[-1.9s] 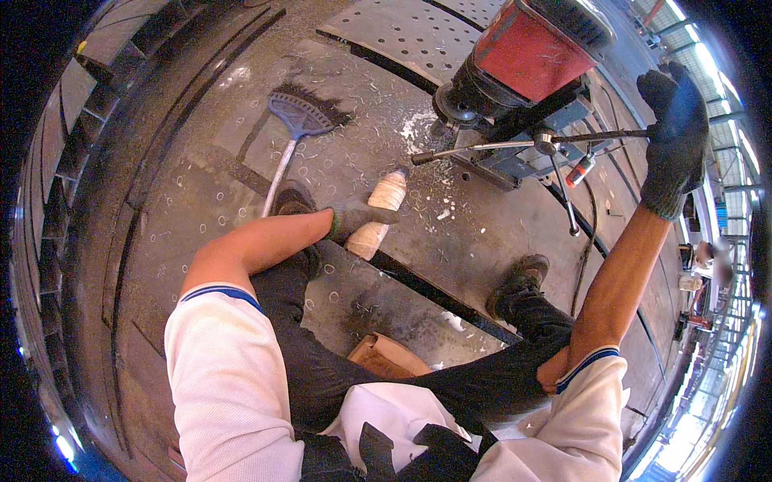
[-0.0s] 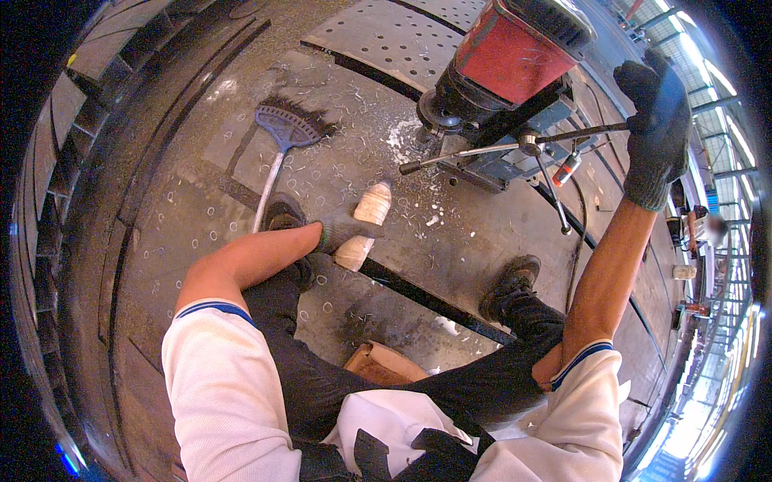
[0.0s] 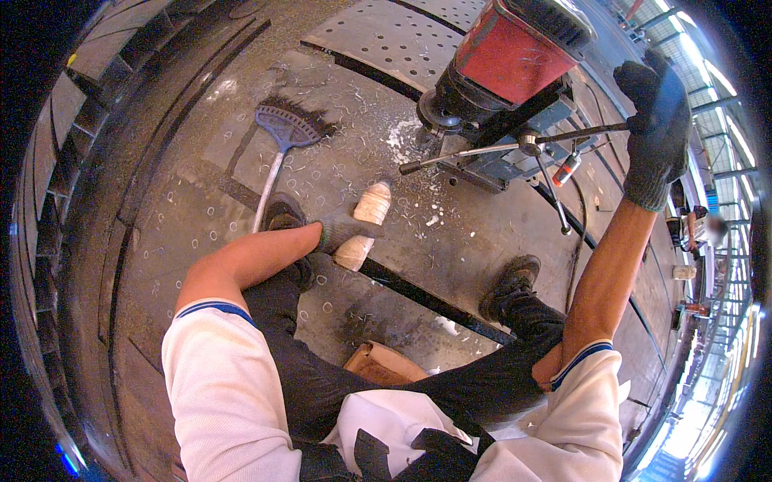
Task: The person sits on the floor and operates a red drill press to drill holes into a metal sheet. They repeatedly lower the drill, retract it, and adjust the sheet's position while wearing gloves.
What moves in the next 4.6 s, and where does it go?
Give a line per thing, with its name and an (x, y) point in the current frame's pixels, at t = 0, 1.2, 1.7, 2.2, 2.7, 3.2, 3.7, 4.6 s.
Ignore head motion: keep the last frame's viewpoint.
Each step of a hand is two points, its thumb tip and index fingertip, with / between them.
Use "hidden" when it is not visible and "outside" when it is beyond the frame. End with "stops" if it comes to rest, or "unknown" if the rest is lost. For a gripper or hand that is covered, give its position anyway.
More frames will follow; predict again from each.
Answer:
right hand: (651, 86)/(645, 54) (647, 75)/(642, 50) (649, 76)/(641, 47) (643, 74)/(638, 45) (646, 72)/(635, 45) (645, 72)/(633, 45) (643, 71)/(630, 45) (637, 67)/(622, 42)

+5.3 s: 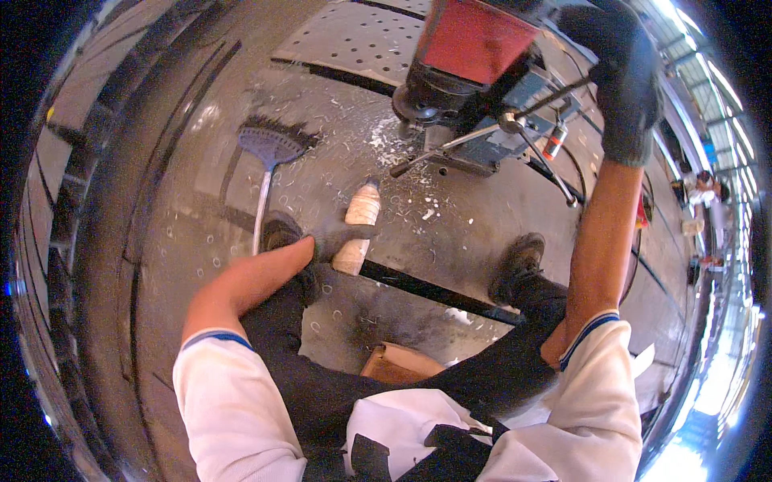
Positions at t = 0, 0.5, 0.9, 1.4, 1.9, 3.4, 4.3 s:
red drill press with feed handles: (478, 80) (517, 88) (521, 89) (520, 88) (484, 69) (526, 86) (531, 86)
left hand: (374, 230)/(371, 219) (366, 238)/(359, 233) (364, 237)/(358, 233) (369, 237)/(362, 230) (369, 230)/(359, 212) (381, 235)/(371, 234) (360, 233)/(354, 230)
right hand: (592, 31)/(575, 6) (649, 20)/outside (631, 9)/outside (632, 17)/outside (625, 26)/outside (673, 75)/outside outside

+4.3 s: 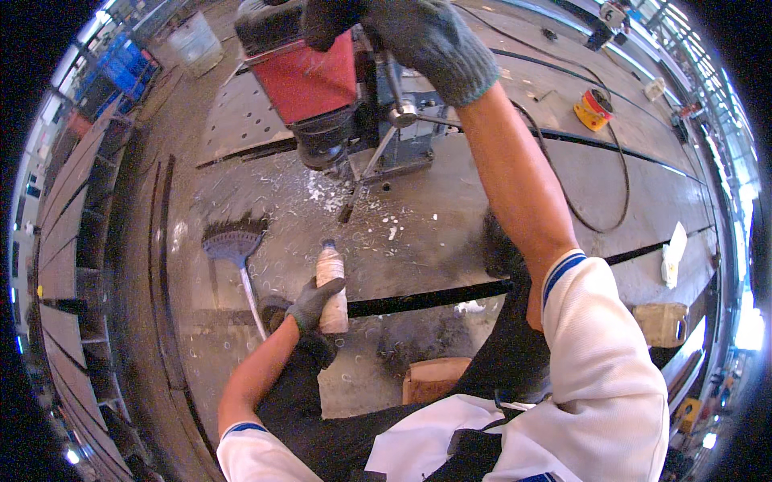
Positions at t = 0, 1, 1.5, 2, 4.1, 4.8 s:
white plastic squeeze bottle: (332, 287) (350, 281) (390, 281) (402, 279) stops
red drill press with feed handles: (350, 99) (352, 123) (352, 127) (336, 114) (400, 148) (373, 139)
left hand: (340, 282)/(337, 280) (364, 294)/(348, 263) (400, 301)/(386, 259) (332, 204)/(290, 167) (341, 61)/(325, 42) (268, 363)/(264, 367)

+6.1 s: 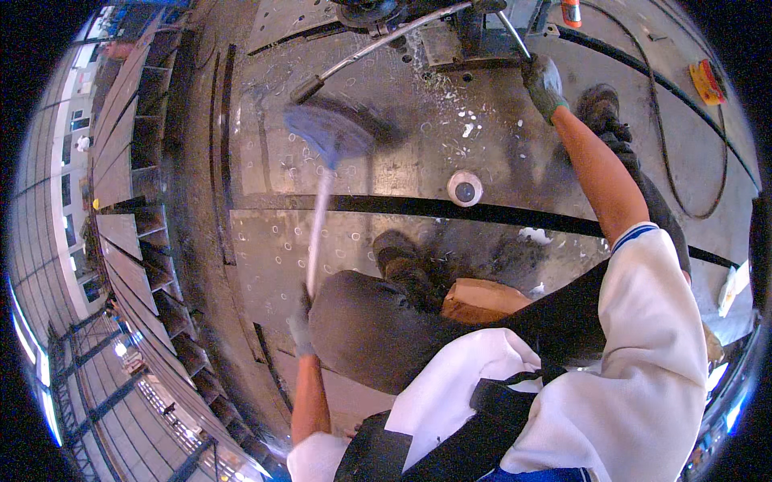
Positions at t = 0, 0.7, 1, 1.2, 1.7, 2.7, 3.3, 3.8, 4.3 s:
blue broom with silver handle: (328, 172) (276, 88) (350, 165) (371, 81) (318, 145) (307, 112) (338, 96) (322, 107) (357, 137)
red drill press with feed handles: (440, 24) (441, 18) (446, 27) (452, 29) (472, 16) (449, 19) (443, 21) stops
left hand: (316, 298)/(302, 284) (309, 194)/(291, 185) (324, 276)/(313, 264) (332, 188)/(321, 173) (307, 256)/(295, 244) (319, 220)/(307, 211) (341, 220)/(325, 210) (333, 220)/(318, 212) (339, 253)/(325, 234)
right hand: (523, 61)/(525, 60) (522, 59)/(525, 63) (525, 60)/(527, 69) (520, 57)/(522, 70) (540, 60)/(537, 68) (523, 57)/(526, 68) (518, 60)/(520, 69) (515, 59)/(519, 70) (522, 63)/(524, 71)

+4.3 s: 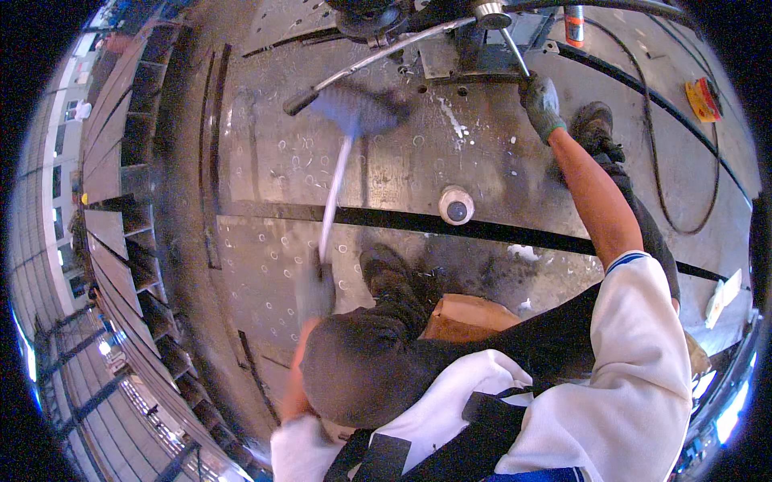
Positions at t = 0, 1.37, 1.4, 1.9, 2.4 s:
blue broom with silver handle: (347, 145) (236, 187) (245, 194) (206, 144) (211, 265)
red drill press with feed handles: (440, 30) outside outside outside outside
left hand: (325, 263)/(312, 243) (298, 268)/(287, 259) (307, 283)/(293, 273) (225, 139)/(220, 140) (243, 262)/(240, 257)
right hand: (520, 78)/(521, 85) (540, 70)/(536, 81) (543, 69)/(539, 79) (552, 74)/(543, 85) (535, 70)/(531, 80)

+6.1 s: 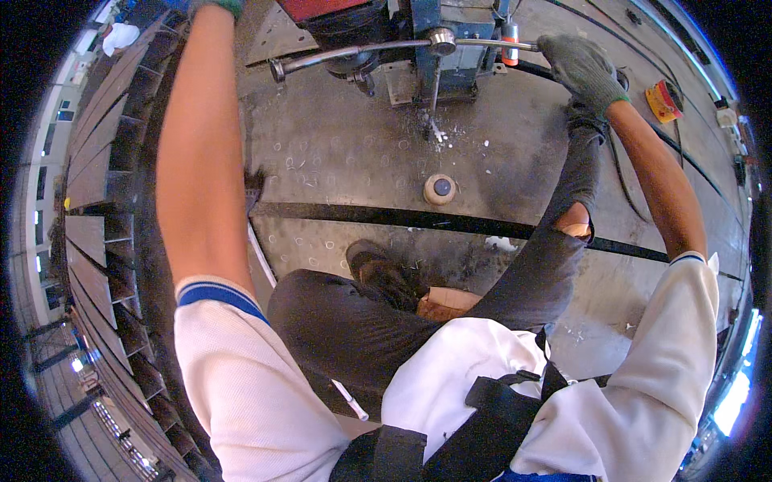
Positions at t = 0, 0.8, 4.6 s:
red drill press with feed handles: (398, 42) (382, 37) (405, 46)
right hand: (551, 54)/(546, 46) (495, 105)/(489, 97) (538, 100)/(543, 99)

